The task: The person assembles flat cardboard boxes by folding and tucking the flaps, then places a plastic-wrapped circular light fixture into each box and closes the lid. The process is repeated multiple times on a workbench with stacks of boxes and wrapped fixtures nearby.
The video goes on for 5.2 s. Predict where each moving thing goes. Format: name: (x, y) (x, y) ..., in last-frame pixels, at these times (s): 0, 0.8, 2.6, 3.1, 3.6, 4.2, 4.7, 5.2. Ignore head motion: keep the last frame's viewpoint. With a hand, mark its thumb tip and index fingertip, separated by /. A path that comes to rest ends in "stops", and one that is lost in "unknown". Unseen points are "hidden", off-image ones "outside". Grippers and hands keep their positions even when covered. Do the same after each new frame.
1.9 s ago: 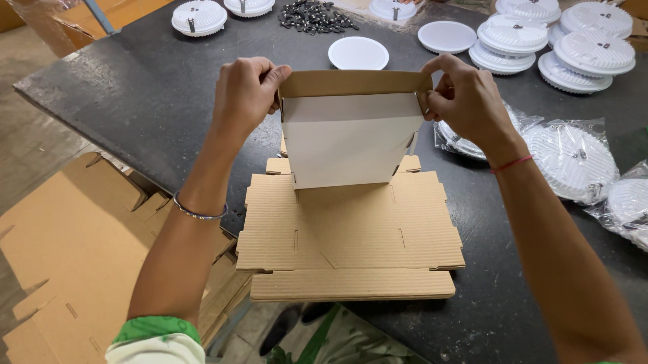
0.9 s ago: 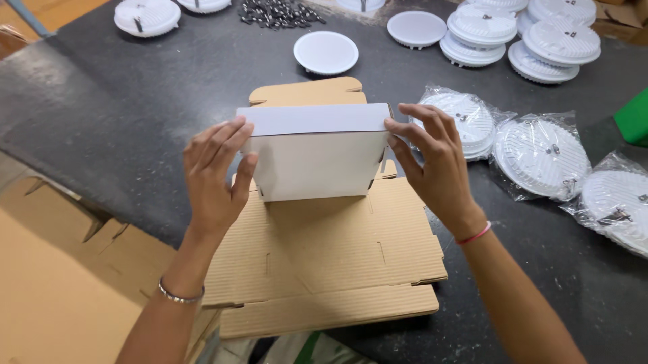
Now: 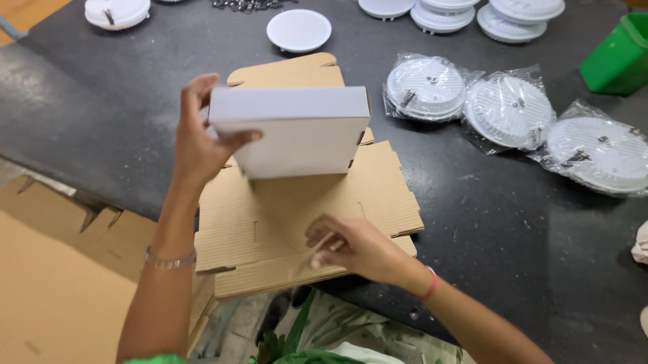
white cardboard box: (294, 129) (379, 230) hidden hidden hidden hidden hidden hidden
small thin cardboard scrap: (320, 245) hidden hidden hidden (319, 226) (249, 305) hidden hidden
left hand: (266, 137)/(221, 86) (397, 315)/(394, 283) unknown
right hand: (323, 253)/(319, 236) (443, 272)/(425, 263) unknown

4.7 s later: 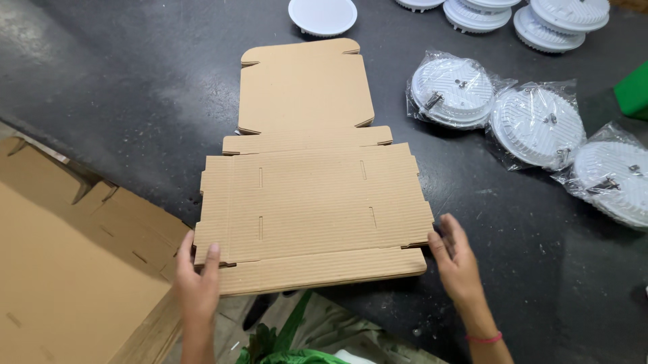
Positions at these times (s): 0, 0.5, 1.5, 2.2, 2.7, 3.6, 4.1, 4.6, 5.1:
white and brown folding cardboard box: (314, 199) (313, 201) (321, 200) (329, 195) (326, 200) (323, 206) (324, 209) (325, 206) (329, 187)
left hand: (213, 244)/(193, 231) (216, 242)/(183, 227) (327, 254)/(307, 217) (275, 160)/(259, 143) (304, 170)/(304, 158) (222, 135)/(246, 146) (317, 327)/(306, 297) (285, 273)/(279, 240) (228, 118)/(248, 119)
right hand: (429, 231)/(445, 211) (428, 231)/(434, 215) (325, 250)/(342, 214) (377, 160)/(377, 149) (345, 165)/(351, 148) (433, 132)/(400, 138) (371, 322)/(376, 294) (358, 282)/(345, 260) (369, 239)/(356, 233)

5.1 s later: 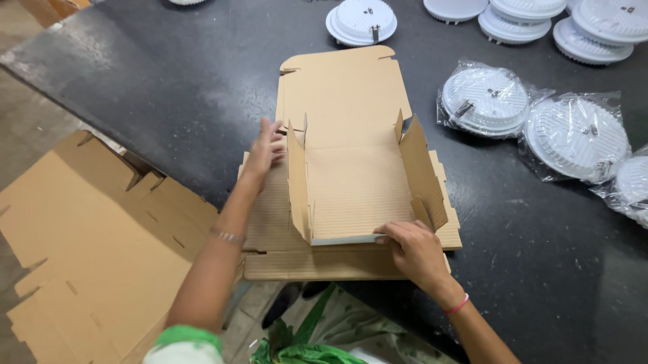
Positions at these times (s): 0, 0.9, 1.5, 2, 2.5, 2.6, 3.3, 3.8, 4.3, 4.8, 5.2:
white and brown folding cardboard box: (354, 187) (361, 184) (366, 186) (370, 176) (380, 168) (378, 169) (373, 167) (373, 167) (349, 174) (349, 179) (360, 176)
left hand: (265, 116)/(282, 120) (294, 136)/(291, 131) (317, 160)/(297, 142) (316, 165)/(291, 152) (362, 220)/(375, 188) (362, 223)/(377, 196) (345, 211)/(343, 201) (338, 211)/(339, 203) (298, 155)/(308, 137) (308, 222)/(319, 218) (356, 261)/(346, 225)
right hand: (391, 239)/(379, 232) (348, 249)/(329, 223) (338, 250)/(348, 231) (341, 233)/(345, 196) (373, 244)/(379, 197) (386, 249)/(398, 203) (373, 230)/(372, 222) (355, 219)/(368, 217) (458, 196)/(444, 177) (413, 226)/(408, 212) (426, 228)/(410, 215)

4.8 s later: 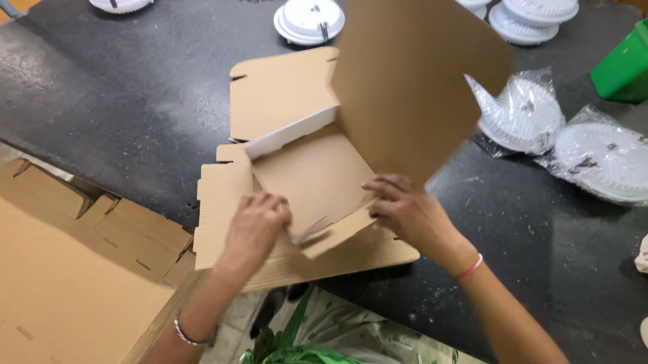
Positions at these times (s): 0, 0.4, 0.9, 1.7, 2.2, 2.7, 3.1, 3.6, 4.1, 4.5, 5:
white and brown folding cardboard box: (314, 177) (324, 173) (320, 166) (317, 167) (323, 168) (297, 181) (302, 179) stops
plastic-wrapped round light fixture: (433, 84) (433, 84) (433, 84) (433, 84) (433, 84) (433, 84) (433, 84) (434, 79) (442, 136) (513, 212) (537, 228)
plastic-wrapped round light fixture: hidden hidden hidden hidden hidden hidden hidden (430, 109) (433, 167) (497, 245) (540, 233)
left hand: (278, 225)/(289, 219) (329, 256)/(315, 222) (315, 228)/(315, 225) (322, 219)/(325, 206) (340, 221)/(326, 218) (347, 251)/(339, 194) (327, 237)/(330, 218) (336, 235)/(332, 216) stops
right hand: (381, 214)/(374, 202) (392, 215)/(376, 204) (378, 201)/(367, 199) (368, 197)/(360, 188) (347, 221)/(360, 208) (363, 190)/(373, 162) (445, 119)/(437, 121) (442, 105)/(447, 108) (481, 151)/(478, 156) (567, 237)/(563, 234) (537, 252)/(612, 249)

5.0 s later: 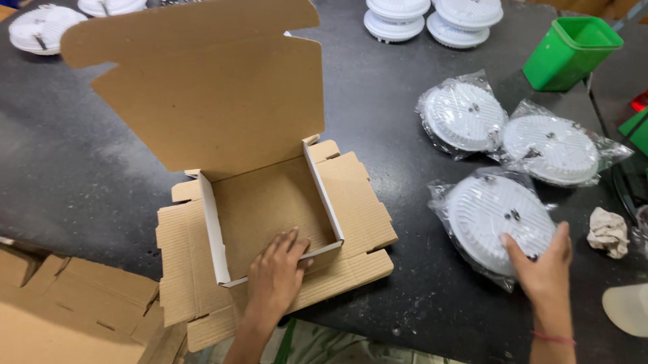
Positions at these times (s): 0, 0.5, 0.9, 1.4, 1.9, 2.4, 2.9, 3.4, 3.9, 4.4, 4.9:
white and brown folding cardboard box: (269, 204) (270, 208) (266, 207) (266, 207) (268, 203) (269, 210) (273, 217) (272, 214) (249, 158) (250, 153) (249, 152)
plastic-wrapped round light fixture: (500, 220) (524, 251) (361, 191) (269, 216) (271, 216) (271, 216) hidden hidden hidden hidden hidden
left hand: (309, 261)/(305, 243) (311, 258)/(307, 239) (273, 237)/(255, 208) (172, 208)/(140, 191) (178, 128)/(153, 120) (185, 190)/(182, 161) (241, 290)/(226, 228) (228, 275)/(186, 215) (183, 142)/(160, 137) (156, 95)/(152, 106) (157, 95)/(155, 104)
right hand: (505, 242)/(568, 228) (558, 277)/(565, 269) (407, 196)/(410, 166) (306, 194)/(318, 172) (312, 102)/(317, 92) (322, 159)/(309, 139) (347, 262)/(325, 211) (344, 230)/(339, 176) (319, 112)/(318, 96) (320, 83)/(316, 74) (320, 90)/(317, 77)

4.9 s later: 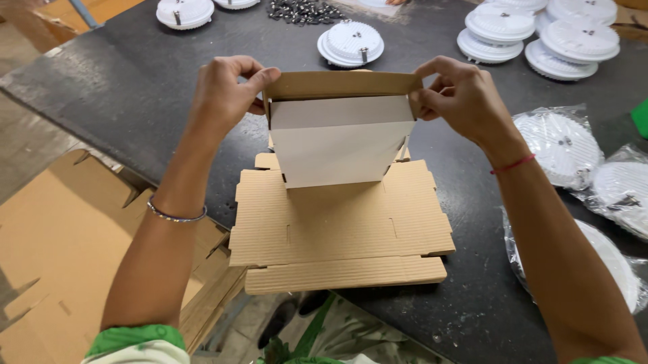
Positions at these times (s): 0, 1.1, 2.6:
right hand: (415, 90)/(414, 79) (418, 107)/(420, 93) (421, 114)/(420, 96)

